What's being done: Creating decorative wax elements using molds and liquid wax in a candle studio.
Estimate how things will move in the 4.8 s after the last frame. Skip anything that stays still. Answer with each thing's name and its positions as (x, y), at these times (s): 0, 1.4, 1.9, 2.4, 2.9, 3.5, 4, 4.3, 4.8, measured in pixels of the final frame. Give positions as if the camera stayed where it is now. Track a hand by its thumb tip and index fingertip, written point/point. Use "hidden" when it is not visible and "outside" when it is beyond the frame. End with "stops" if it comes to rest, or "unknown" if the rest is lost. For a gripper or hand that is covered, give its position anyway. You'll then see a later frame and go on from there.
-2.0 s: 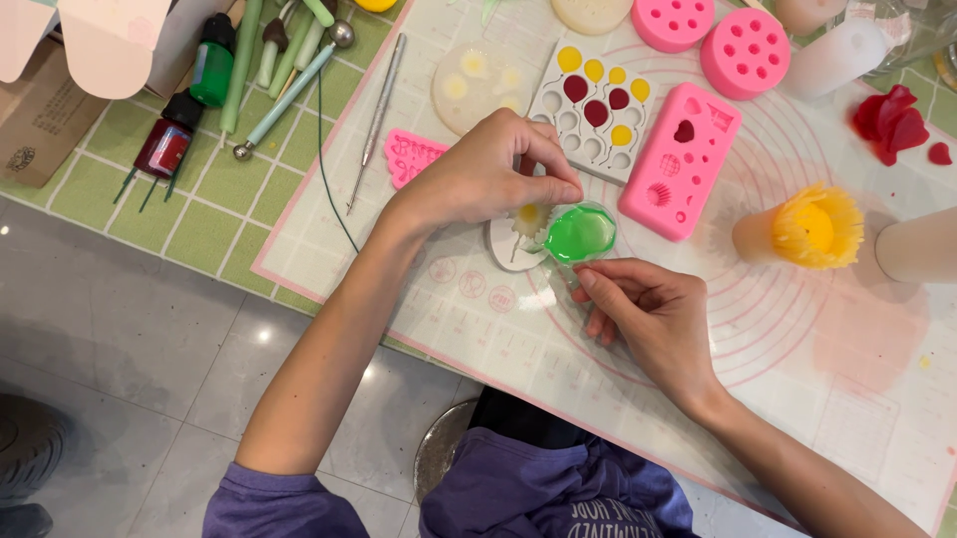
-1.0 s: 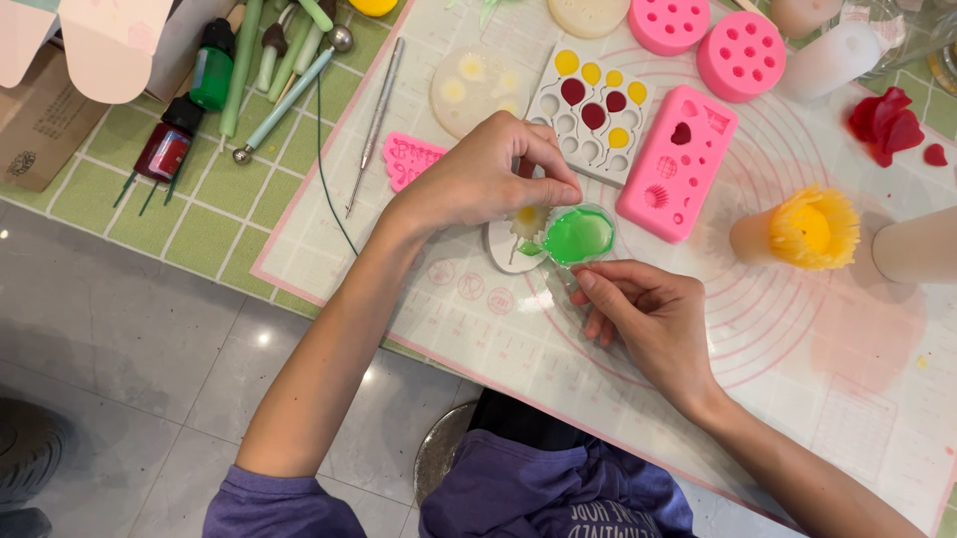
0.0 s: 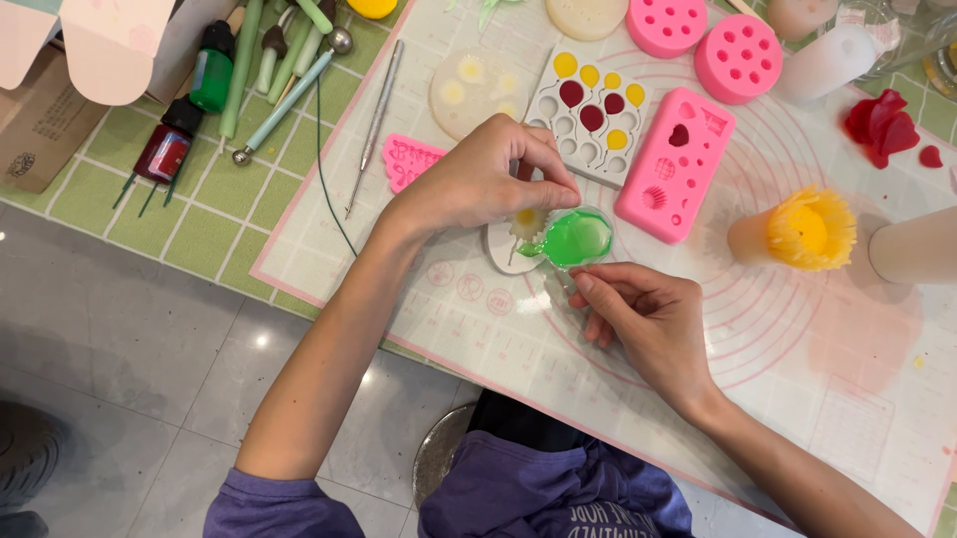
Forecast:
small clear cup of green wax: (577, 238) (675, 255) (665, 254) (656, 254) (656, 255) (655, 258) (662, 265) stops
left hand: (572, 207)/(573, 198) (487, 285)/(540, 174) (492, 281)/(535, 170) (493, 280)/(535, 170) (497, 281)/(533, 173) (506, 293)/(530, 202) (517, 291)/(523, 236) (521, 289)/(523, 238) (528, 287)/(537, 224)
right hand: (587, 284)/(575, 276) (679, 284)/(653, 282) (668, 282)/(643, 280) (661, 283)/(636, 280) (659, 286)/(634, 281) (658, 286)/(634, 283) (666, 291)/(640, 288) stops

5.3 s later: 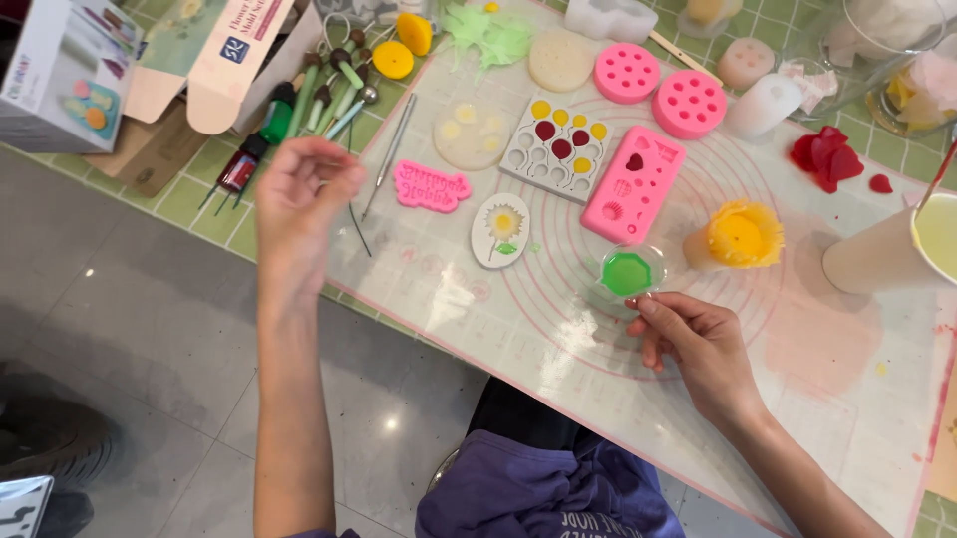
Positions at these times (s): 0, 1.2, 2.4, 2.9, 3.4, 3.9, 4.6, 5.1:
small clear cup of green wax: (630, 271) (611, 296) (597, 304) stops
thin metal needle tool: (390, 154) (390, 154) (390, 154) (400, 144) (404, 157) (470, 223) (480, 228) (481, 230)
left hand: (360, 175)/(339, 150) (303, 197)/(322, 238) (337, 172)/(333, 162) (391, 152)/(385, 147) (423, 189)/(424, 183) (488, 241)/(485, 235) (494, 246)/(489, 240) (495, 245)/(490, 239)
right hand: (652, 307)/(631, 307) (632, 315)/(609, 324) (671, 340)/(651, 319) (614, 374)/(603, 349) (526, 301)/(524, 206) (520, 303)/(515, 211) stops

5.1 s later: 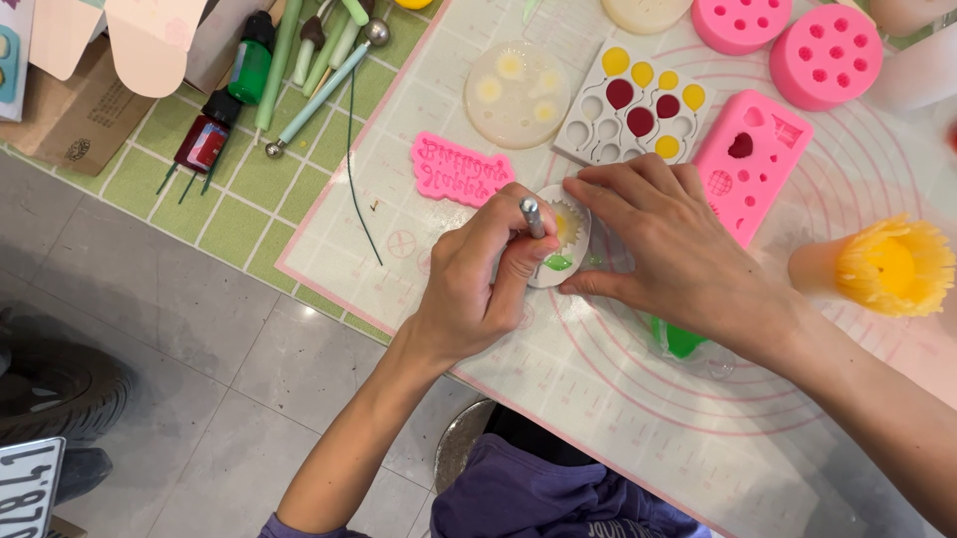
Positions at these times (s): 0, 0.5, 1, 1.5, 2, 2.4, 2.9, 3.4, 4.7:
thin metal needle tool: (535, 230) (558, 243) (561, 238) (551, 227) (540, 222) (539, 225) (534, 221) (513, 209) (552, 186)
left hand: (548, 234)/(541, 227) (564, 246)/(561, 227) (565, 244)/(562, 225) (557, 230)/(552, 230) (548, 219)/(547, 227) (548, 223)/(547, 231) (546, 222)/(540, 236) (527, 212)/(533, 223) (554, 199)/(555, 204)

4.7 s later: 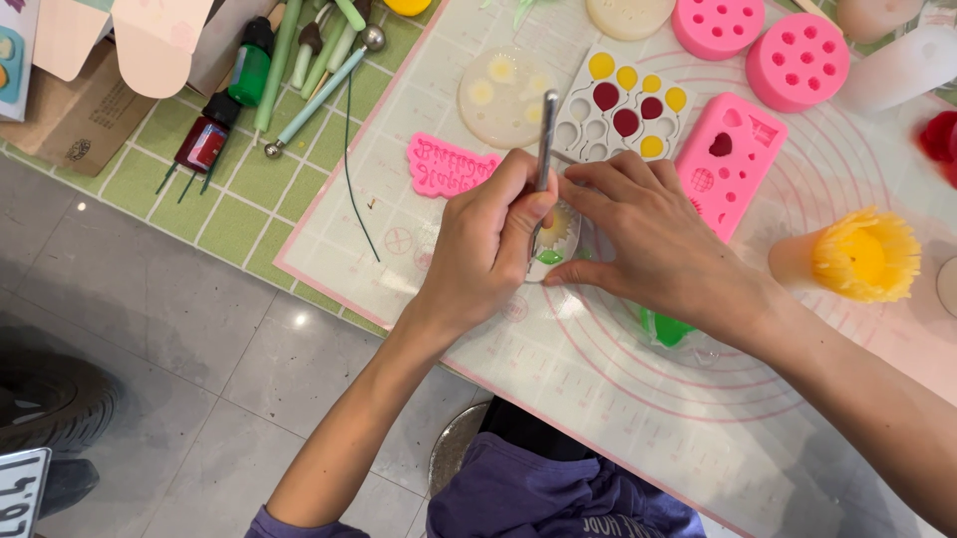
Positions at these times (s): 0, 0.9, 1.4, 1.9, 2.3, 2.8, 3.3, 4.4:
thin metal needle tool: (541, 179) (535, 197) (510, 183) (421, 101) (360, 132) (392, 164) stops
left hand: (544, 192)/(545, 198) (540, 203)/(542, 210) (525, 201)/(529, 216) (437, 129)/(415, 134) (382, 154)/(358, 149) (506, 321)/(509, 290) (604, 314)/(593, 308) (516, 205)/(526, 191)
right hand: (554, 285)/(555, 188) (553, 285)/(557, 185) (555, 282)/(564, 178) (553, 280)/(518, 251) (541, 280)/(545, 265) (765, 320)/(776, 301) (842, 419)/(846, 398) (789, 334)/(734, 324)

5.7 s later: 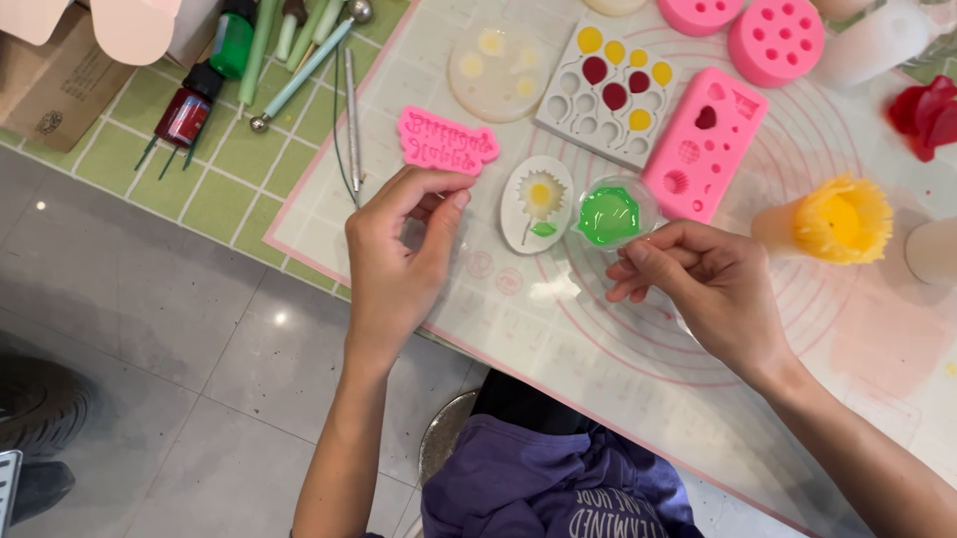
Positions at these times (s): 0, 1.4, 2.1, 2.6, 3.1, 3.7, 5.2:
small clear cup of green wax: (615, 212) (596, 217) (589, 219) (588, 219) (588, 219) (648, 210) (678, 236)
left hand: (460, 196)/(466, 179) (572, 172)/(581, 155) (568, 172)/(575, 161) (567, 173)/(575, 161) (567, 171)/(573, 162) (566, 164)/(570, 154) (489, 243)/(493, 231)
right hand: (640, 251)/(626, 255) (620, 258)/(619, 261) (612, 261)/(614, 262) (611, 262)/(614, 263) (610, 259)/(612, 261) (679, 251)/(670, 256) (717, 273)/(696, 275)

